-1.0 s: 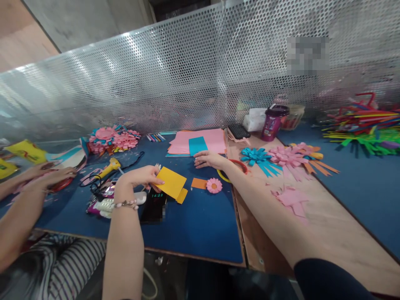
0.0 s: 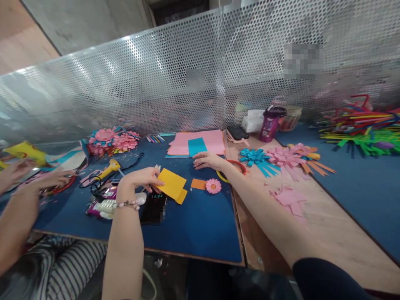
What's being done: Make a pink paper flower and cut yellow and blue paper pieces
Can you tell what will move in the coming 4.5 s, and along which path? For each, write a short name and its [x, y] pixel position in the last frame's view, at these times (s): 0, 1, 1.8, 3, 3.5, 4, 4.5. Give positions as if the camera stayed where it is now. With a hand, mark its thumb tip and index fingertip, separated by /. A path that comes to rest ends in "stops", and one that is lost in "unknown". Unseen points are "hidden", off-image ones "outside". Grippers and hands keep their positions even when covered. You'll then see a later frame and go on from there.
yellow paper sheet: [171, 182] [179, 170] [195, 168] [204, 164] [198, 161] [187, 152] [192, 152]
scissors with yellow and red handles: [226, 170] [226, 170] [226, 170] [223, 167] [232, 158] [231, 162] [228, 168]
left hand: [165, 186]/[165, 183] [173, 166]/[178, 165] [204, 173]/[201, 167] [196, 161]/[197, 159] [191, 162]/[189, 154] [184, 161]/[182, 157] [187, 162]/[187, 160]
right hand: [196, 162]/[194, 158] [186, 184]/[185, 155] [211, 175]/[208, 165] [230, 170]/[232, 170] [234, 171]/[234, 166] [237, 176]/[234, 168] [232, 179]/[231, 174]

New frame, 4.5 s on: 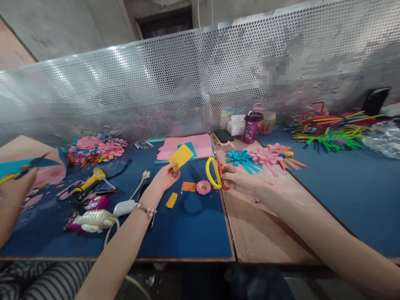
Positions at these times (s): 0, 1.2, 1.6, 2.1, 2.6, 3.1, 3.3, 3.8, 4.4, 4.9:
yellow paper sheet: [181, 156] [184, 160] [184, 158] [181, 155] [183, 153] [188, 155] stops
scissors with yellow and red handles: [214, 167] [218, 167] [223, 162] [222, 162] [223, 170] [221, 170] stops
left hand: [177, 166]/[176, 163] [179, 167]/[178, 163] [183, 166]/[182, 161] [181, 162]/[182, 159] [181, 160]/[185, 159] [186, 161]/[189, 163] [187, 162]/[191, 163] stops
right hand: [219, 177]/[218, 173] [220, 183]/[221, 176] [221, 163]/[224, 174] [225, 170]/[220, 173] [224, 185]/[229, 186] [224, 183]/[223, 183] [223, 186]/[223, 185] stops

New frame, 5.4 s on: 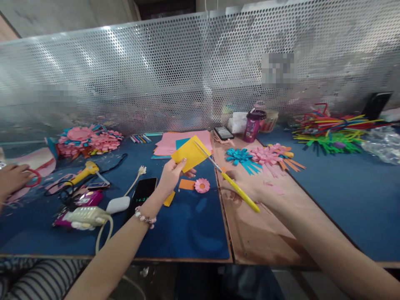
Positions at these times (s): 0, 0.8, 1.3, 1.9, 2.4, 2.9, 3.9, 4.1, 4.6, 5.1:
yellow paper sheet: [191, 153] [190, 154] [191, 155] [190, 155] [188, 154] [191, 156] [181, 151] [178, 149] [182, 152] [183, 153]
left hand: [187, 160]/[191, 163] [187, 160]/[191, 162] [188, 161]/[192, 163] [187, 161]/[192, 163] [185, 160]/[189, 162] [189, 162]/[193, 166] [180, 156]/[183, 158] [178, 155]/[180, 155] [182, 158]/[184, 158] [185, 159]/[186, 158]
right hand: [222, 186]/[222, 185] [225, 187]/[227, 188] [223, 185]/[226, 189] [223, 184]/[227, 187] [213, 181]/[224, 185] unknown

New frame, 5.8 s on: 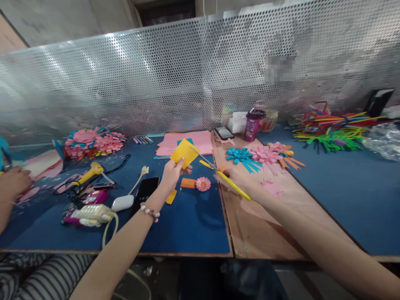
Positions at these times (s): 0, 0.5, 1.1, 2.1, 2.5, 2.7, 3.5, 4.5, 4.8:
left hand: [185, 159]/[187, 161] [185, 159]/[187, 160] [188, 160]/[190, 163] [190, 161]/[191, 171] [191, 161]/[192, 173] [192, 162]/[193, 170] [188, 160]/[189, 159] [190, 161]/[192, 162] [190, 162]/[192, 164]
right hand: [214, 176]/[227, 184] [212, 179]/[224, 183] [212, 179]/[223, 180] stops

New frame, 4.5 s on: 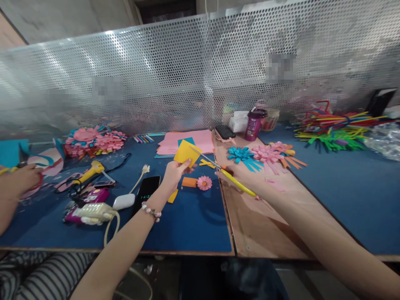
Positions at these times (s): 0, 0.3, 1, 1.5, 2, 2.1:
left hand: [192, 160]/[194, 161] [192, 161]/[193, 163] [191, 160]/[193, 164] [189, 158]/[192, 167] [191, 160]/[194, 172] [192, 161]/[194, 172]

